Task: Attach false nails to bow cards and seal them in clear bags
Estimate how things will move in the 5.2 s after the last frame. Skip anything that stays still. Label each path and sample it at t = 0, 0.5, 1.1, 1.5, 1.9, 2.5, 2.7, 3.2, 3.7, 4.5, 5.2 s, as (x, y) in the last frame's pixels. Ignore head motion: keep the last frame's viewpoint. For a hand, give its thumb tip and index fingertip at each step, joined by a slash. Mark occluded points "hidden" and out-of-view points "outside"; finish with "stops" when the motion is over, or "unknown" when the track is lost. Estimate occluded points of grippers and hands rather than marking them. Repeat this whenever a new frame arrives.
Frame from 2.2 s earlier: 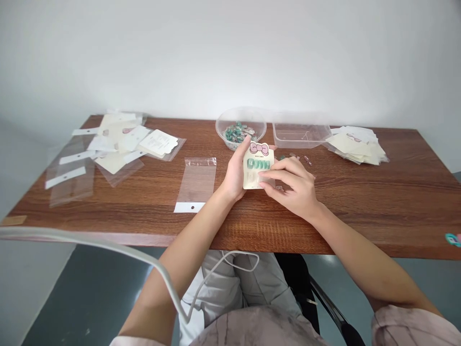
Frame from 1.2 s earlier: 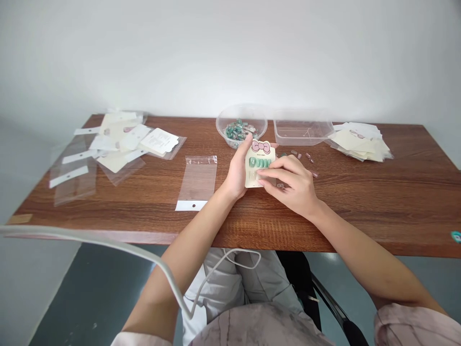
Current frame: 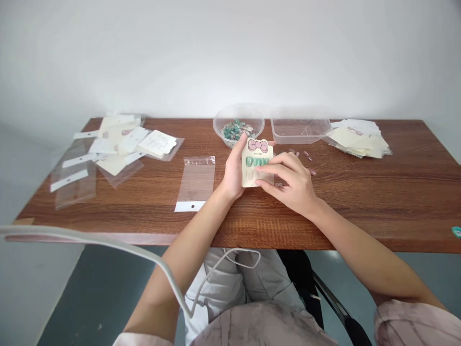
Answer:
cream card with pink bow: (257, 162) (258, 163) (237, 150) (239, 152) (240, 152) (240, 152) (241, 152) (241, 152) (242, 153) (242, 154) (257, 163)
pale pink false nail: (255, 176) (255, 176) (235, 162) (237, 163) (238, 163) (238, 164) (238, 165) (238, 164) (240, 165) (240, 166) (253, 175)
pale pink false nail: hidden hidden hidden hidden hidden hidden hidden hidden hidden (269, 161) (260, 175)
left hand: (245, 132)/(272, 135) (247, 133)/(271, 133) (216, 119)/(250, 123) (219, 121)/(254, 126) (220, 122)/(255, 127) (220, 121)/(256, 128) (221, 121)/(256, 130) (221, 121)/(256, 130) (222, 121)/(257, 130) (226, 122)/(258, 128) (253, 137)/(275, 142)
right hand: (258, 179)/(255, 174) (257, 178)/(255, 176) (273, 166)/(272, 167) (262, 177)/(260, 177) (261, 174)/(262, 180) (263, 177)/(261, 177) (262, 178)/(262, 178) (262, 177)/(261, 177) (262, 177)/(261, 171) (270, 163)/(268, 164) (261, 176)/(258, 176)

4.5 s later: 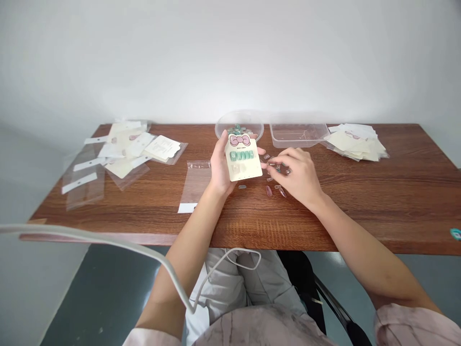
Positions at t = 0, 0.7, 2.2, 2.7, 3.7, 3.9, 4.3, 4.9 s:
cream card with pink bow: (243, 158) (256, 167) (257, 166) (256, 167) (257, 166) (253, 164) stops
pale pink false nail: (241, 169) (253, 178) (253, 178) (252, 178) (253, 178) (249, 175) stops
pale pink false nail: (269, 164) (259, 178) (259, 177) (257, 178) (258, 177) (256, 175) stops
left hand: (227, 129)/(258, 133) (253, 142)/(274, 147) (250, 140)/(274, 147) (249, 140)/(272, 149) (247, 138)/(273, 148) (241, 136)/(269, 145) (237, 133)/(267, 141) (239, 134)/(268, 140)
right hand: (269, 166)/(268, 167) (260, 178)/(258, 179) (259, 180)/(260, 175) (258, 179)/(258, 179) (277, 165)/(274, 165) (290, 156)/(288, 159) (279, 184)/(281, 184) (280, 182)/(279, 184)

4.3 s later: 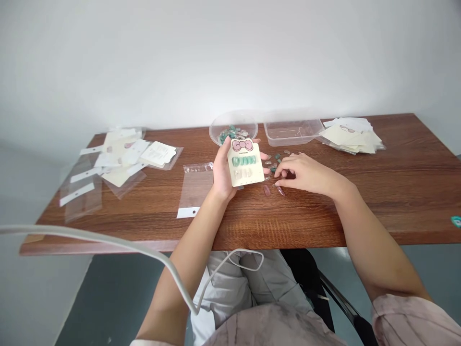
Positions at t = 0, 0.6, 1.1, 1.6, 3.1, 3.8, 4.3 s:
cream card with pink bow: (245, 162) (246, 163) (245, 162) (245, 162) (253, 168) stops
pale pink false nail: (243, 174) (243, 174) (243, 174) (243, 174) (251, 180) stops
pale pink false nail: (249, 173) (249, 173) (250, 173) (249, 173) (256, 179) stops
left hand: (230, 135)/(261, 141) (232, 136)/(261, 140) (231, 136)/(261, 139) (230, 137)/(260, 138) (243, 140)/(271, 142) (244, 142)/(271, 147) (247, 143)/(271, 149)
right hand: (277, 183)/(279, 183) (277, 180)/(276, 183) (277, 178)/(276, 183) (276, 186)/(273, 183) (267, 182)/(266, 183) stops

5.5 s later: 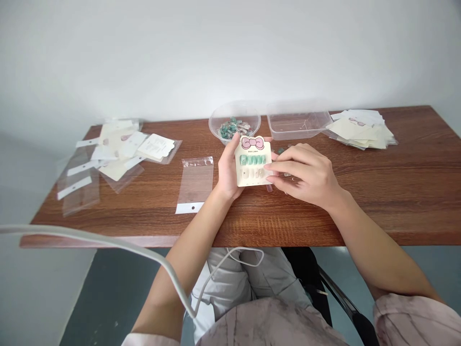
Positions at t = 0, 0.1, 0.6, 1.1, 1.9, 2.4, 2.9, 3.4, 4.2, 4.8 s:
cream card with pink bow: (254, 161) (253, 162) (251, 160) (249, 158) stops
pale pink false nail: (262, 173) (261, 173) (260, 170) (257, 168) stops
left hand: (237, 133)/(263, 129) (236, 133)/(265, 131) (233, 130)/(270, 135) (230, 128)/(267, 134) (230, 127)/(266, 133) (229, 127)/(267, 132) (230, 127)/(266, 133) (231, 128)/(265, 134) (228, 128)/(263, 131) (227, 128)/(264, 132)
right hand: (269, 173)/(267, 174) (269, 177)/(263, 176) (284, 160)/(274, 160) (290, 175)/(286, 177) (294, 175)/(291, 179) (287, 173)/(284, 177) (289, 172)/(285, 177) (288, 175)/(288, 179) (275, 172)/(275, 178) (267, 180)/(277, 184)

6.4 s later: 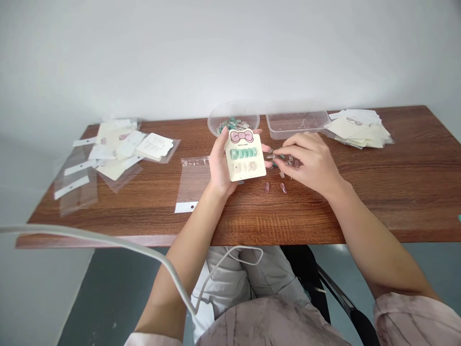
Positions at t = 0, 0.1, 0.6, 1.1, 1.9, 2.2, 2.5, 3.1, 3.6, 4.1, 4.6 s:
small pale false nail: (274, 156) (277, 153) (262, 169) stops
left hand: (228, 126)/(262, 129) (229, 125)/(264, 130) (234, 130)/(266, 132) (236, 130)/(267, 130) (236, 129)/(267, 130) (236, 131)/(264, 129) (231, 129)/(260, 128) (227, 129)/(258, 127) (231, 130)/(262, 129) stops
right hand: (278, 157)/(273, 158) (281, 155)/(275, 155) (269, 169)/(263, 171) (267, 170)/(262, 173) (265, 170)/(262, 170) (264, 170)/(262, 171) (263, 171)/(262, 169) (266, 170)/(263, 170) (265, 170)/(263, 172) (265, 171)/(263, 172) (271, 168)/(268, 158)

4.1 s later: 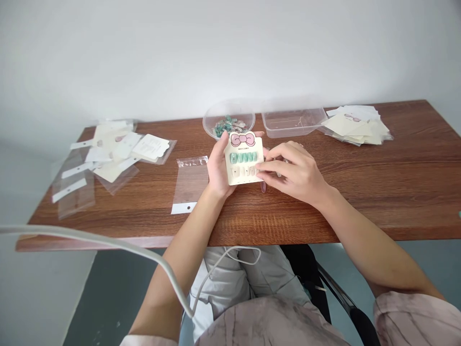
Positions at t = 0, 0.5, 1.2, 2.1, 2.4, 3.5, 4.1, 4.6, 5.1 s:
cream card with pink bow: (244, 159) (244, 158) (256, 175) (266, 151) stops
clear bag with white header: (190, 185) (190, 185) (190, 185) (190, 185) (195, 205) (197, 237) (186, 249) (198, 266) (208, 250)
pale pink false nail: (242, 172) (242, 171) (248, 185) (260, 158) stops
pale pink false nail: (247, 171) (247, 170) (253, 187) (263, 161) stops
pale pink false nail: (251, 171) (252, 170) (258, 187) (267, 163) stops
small pale false nail: (256, 170) (258, 169) (262, 189) (270, 166) stops
left hand: (225, 129)/(258, 128) (227, 129)/(259, 128) (256, 149)/(272, 146) (187, 177)/(166, 176) (209, 203)/(174, 186) (216, 242)/(180, 225) (189, 241)/(183, 232) (197, 244)/(186, 234) (205, 234)/(202, 218)
right hand: (260, 171)/(258, 172) (266, 168)/(262, 158) (266, 159)/(266, 165) (281, 137)/(280, 144) (281, 139)/(281, 144) (282, 139)/(281, 142) (283, 139)/(282, 143) (284, 137)/(285, 142) (286, 137)/(285, 141)

